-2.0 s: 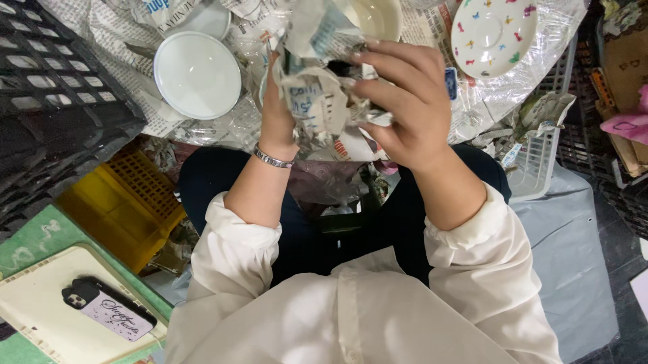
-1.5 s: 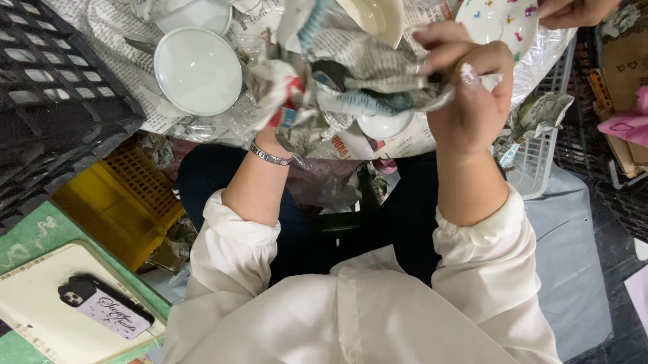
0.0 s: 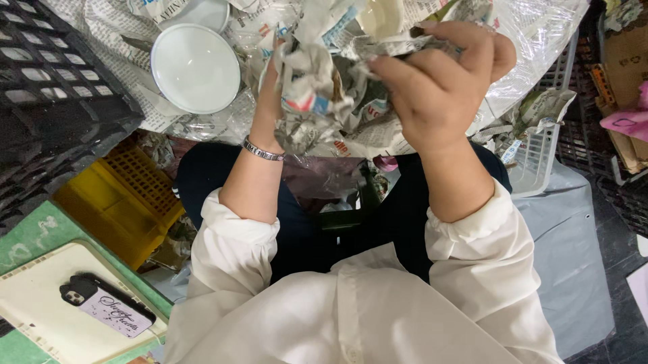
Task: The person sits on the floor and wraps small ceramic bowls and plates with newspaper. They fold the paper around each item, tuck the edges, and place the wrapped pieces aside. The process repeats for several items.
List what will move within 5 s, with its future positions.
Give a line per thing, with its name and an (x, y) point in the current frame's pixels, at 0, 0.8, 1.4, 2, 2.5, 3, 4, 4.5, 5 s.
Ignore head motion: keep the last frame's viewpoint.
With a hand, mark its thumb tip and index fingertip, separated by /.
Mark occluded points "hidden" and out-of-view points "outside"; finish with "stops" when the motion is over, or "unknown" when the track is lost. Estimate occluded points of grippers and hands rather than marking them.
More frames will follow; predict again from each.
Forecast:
crumpled newspaper sheet with blue print: (334, 76) (335, 85) (335, 89) (322, 75) (314, 46) (319, 44) (395, 234) (437, 254) (429, 252)
small blue and white ceramic cup: hidden hidden (345, 70) (362, 69) outside hidden hidden hidden hidden
left hand: (284, 63)/(307, 51) (286, 67)/(306, 61) (286, 67)/(305, 60) (286, 68)/(297, 57) (237, 40)/(258, 26) (238, 41)/(257, 26) (370, 195)/(376, 199) (412, 291)/(405, 225) (415, 264)/(416, 241)
right hand: (380, 68)/(375, 58) (382, 83)/(355, 53) (418, 34)/(457, 13) (378, 64)/(374, 33) outside outside (441, 282)/(439, 224) (452, 262)/(470, 251) (467, 260)/(469, 248)

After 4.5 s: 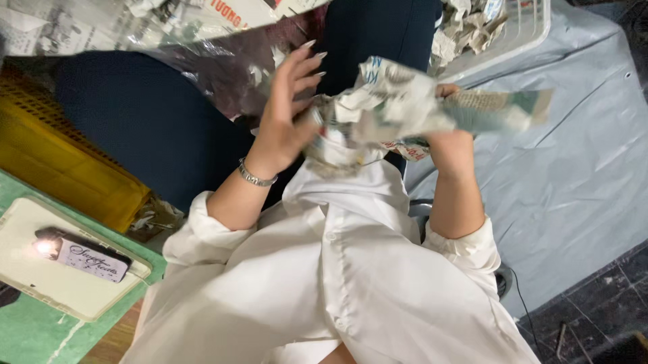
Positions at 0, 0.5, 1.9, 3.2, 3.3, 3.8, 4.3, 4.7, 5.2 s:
crumpled newspaper sheet with blue print: (390, 109) (372, 102) (384, 171) (376, 125) (399, 101) (429, 72) (449, 58) (441, 66) (394, 182)
newspaper piece with yellow picture: hidden hidden hidden (308, 147) (320, 116) (320, 117) (365, 101) (368, 102) (406, 77)
left hand: (325, 120)/(307, 51) (347, 109)/(344, 84) (330, 98)/(354, 54) (333, 99)/(347, 39) (336, 118)/(346, 45) (260, 129)/(317, 60) (349, 124)/(334, 79) (368, 145)/(385, 109) (399, 138)/(393, 81)
right hand: (409, 113)/(427, 92) (425, 105)/(427, 91) (378, 214)/(373, 197) (423, 100)/(416, 66) (419, 83)/(422, 54) (433, 69)/(459, 39) (463, 46)/(487, 27) (482, 46)/(514, 30) (415, 127)/(415, 114)

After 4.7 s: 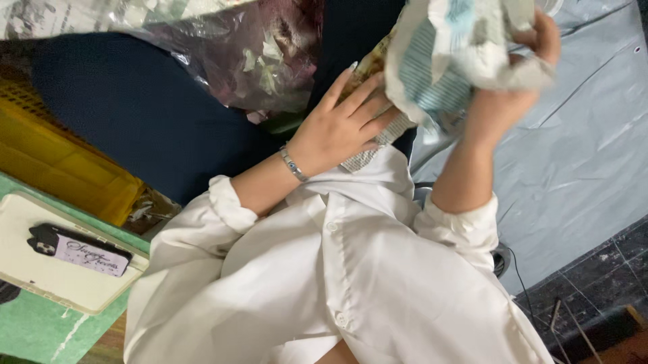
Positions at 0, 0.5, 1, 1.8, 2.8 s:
crumpled newspaper sheet with blue print: (456, 61) (403, 186) (403, 88) (398, 101) (398, 89)
newspaper piece with yellow picture: (377, 101) (418, 74) hidden hidden hidden
left hand: (376, 145)/(394, 108) (409, 139)/(404, 79) (359, 147)/(359, 113) (372, 154)/(401, 99) (381, 152)/(385, 104)
right hand: (501, 39)/(538, 21) (426, 128)/(426, 113) (413, 78)/(463, 57) (396, 181)/(408, 174) (399, 33)/outside

